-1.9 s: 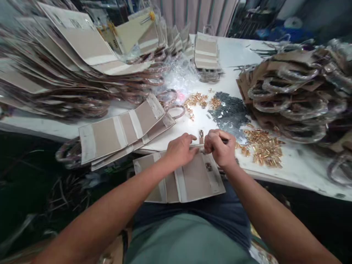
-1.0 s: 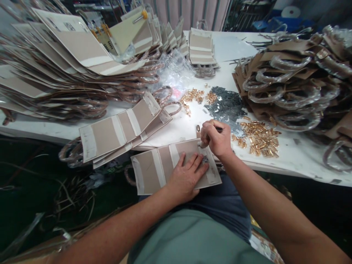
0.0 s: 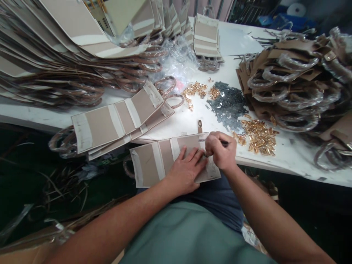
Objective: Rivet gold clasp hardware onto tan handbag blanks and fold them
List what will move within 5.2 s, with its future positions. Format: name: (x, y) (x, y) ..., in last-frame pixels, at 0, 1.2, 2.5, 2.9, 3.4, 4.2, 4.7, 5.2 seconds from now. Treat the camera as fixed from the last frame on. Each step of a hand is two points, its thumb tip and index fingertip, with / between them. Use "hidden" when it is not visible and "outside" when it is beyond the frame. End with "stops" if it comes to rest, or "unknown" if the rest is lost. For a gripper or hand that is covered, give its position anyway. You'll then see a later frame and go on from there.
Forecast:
tan handbag blank with gold clasp: (175, 161) (174, 163) (221, 219) (221, 187) (190, 196) (188, 195) (192, 200) (194, 205)
metal hand tool with wrapped grip: (216, 147) (224, 151) hidden hidden hidden hidden hidden hidden
left hand: (199, 183)/(208, 160) (200, 185)/(208, 161) (181, 173)/(170, 129) (100, 145)/(177, 126) (174, 150)/(198, 154) (199, 165)/(197, 165) (202, 179)/(205, 181) (203, 181)/(204, 185)
right hand: (209, 135)/(215, 150) (218, 141)/(222, 157) outside/(301, 165) (286, 121)/(266, 150) (225, 137)/(220, 156) (208, 160)/(203, 147) (207, 165)/(215, 168) (214, 170)/(217, 176)

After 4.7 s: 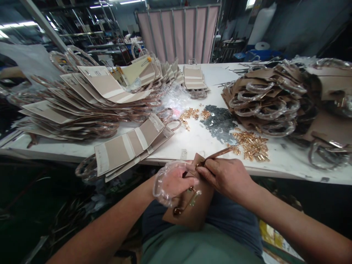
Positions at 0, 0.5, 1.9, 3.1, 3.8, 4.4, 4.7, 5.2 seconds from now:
tan handbag blank with gold clasp: (191, 199) (193, 203) (188, 184) (197, 171) (197, 169) stops
metal hand tool with wrapped grip: hidden hidden hidden (229, 178) (234, 180) (217, 134) (194, 138) (191, 141)
left hand: (197, 181)/(200, 183) (198, 183)/(200, 187) (197, 170)/(198, 168) (178, 152)/(172, 140) (184, 158)/(182, 150) (187, 155)/(182, 151) stops
right hand: (200, 169)/(209, 173) (205, 172)/(211, 179) (215, 154)/(220, 168) (221, 149)/(224, 167) (214, 152)/(220, 167) (222, 109)/(222, 119) (192, 115)/(195, 124) (185, 120)/(188, 127)

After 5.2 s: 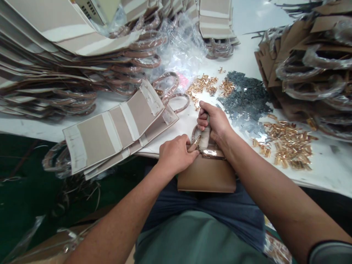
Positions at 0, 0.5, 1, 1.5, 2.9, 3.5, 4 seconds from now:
tan handbag blank with gold clasp: (206, 173) (206, 174) (204, 176) outside (250, 191) (260, 192) (256, 193)
metal hand tool with wrapped grip: (205, 135) (203, 137) (247, 169) outside hidden (232, 163) (215, 168)
left hand: (197, 152)/(188, 147) (197, 152)/(189, 147) (203, 157)/(192, 158) unknown
right hand: (199, 100)/(203, 111) (195, 103)/(201, 114) (221, 156)/(225, 167) outside/(240, 263) (219, 152)/(216, 145) (258, 142)/(253, 159) (200, 156)/(211, 172)

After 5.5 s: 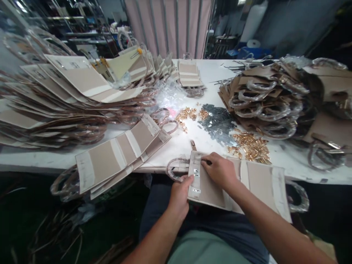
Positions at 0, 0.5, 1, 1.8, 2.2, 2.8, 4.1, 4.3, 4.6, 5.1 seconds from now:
tan handbag blank with gold clasp: (238, 183) (240, 183) (236, 180) (233, 177) (233, 179) (230, 181) (225, 185) (226, 187) (226, 187) (230, 185)
small gray metal backing plate: hidden hidden hidden hidden hidden (219, 136) (192, 153) stops
left hand: (195, 176)/(195, 177) (193, 166)/(196, 154) (192, 163)/(194, 153) (194, 164)/(196, 153) (193, 164)/(195, 154) (192, 166)/(193, 153) (193, 165)/(193, 154) (192, 164)/(193, 154) (192, 164)/(193, 154) (191, 158)/(192, 150)
right hand: (204, 161)/(202, 159) (203, 156)/(202, 158) (202, 158)/(200, 161) (198, 161)/(198, 159) (198, 160)/(198, 161) (220, 136)/(218, 134) (195, 156)/(196, 158) stops

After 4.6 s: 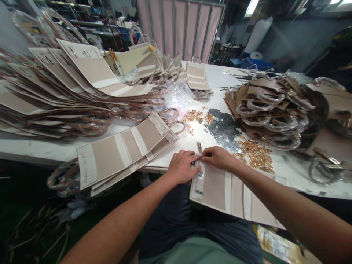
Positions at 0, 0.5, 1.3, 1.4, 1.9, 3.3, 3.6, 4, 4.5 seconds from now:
tan handbag blank with gold clasp: (234, 193) (237, 191) (240, 191) (241, 190) (240, 189) (246, 190) (245, 190) (242, 187) (240, 188)
metal hand tool with wrapped grip: hidden hidden hidden hidden hidden (230, 156) (225, 156) (215, 149) (215, 155)
small gray metal backing plate: (200, 155) (200, 156) (204, 157) (205, 158) (205, 157) (205, 161) (205, 161) hidden hidden
left hand: (199, 167)/(200, 157) (198, 161)/(199, 153) (202, 162)/(200, 160) stops
right hand: (204, 159)/(204, 161) (204, 159)/(203, 161) (211, 160)/(207, 161) (213, 160)/(209, 162) (211, 161)/(209, 160) (237, 141)/(235, 154) (239, 139)/(235, 150) (210, 140)/(215, 152) (214, 142)/(219, 156)

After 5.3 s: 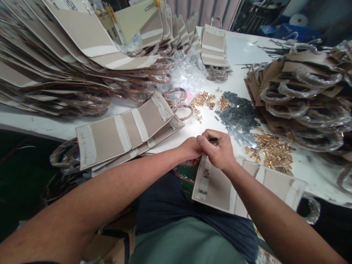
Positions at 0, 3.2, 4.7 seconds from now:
tan handbag blank with gold clasp: (246, 188) (199, 152) (111, 41)
left hand: (208, 150)/(204, 155) (171, 194)/(172, 155) (147, 108)/(140, 104)

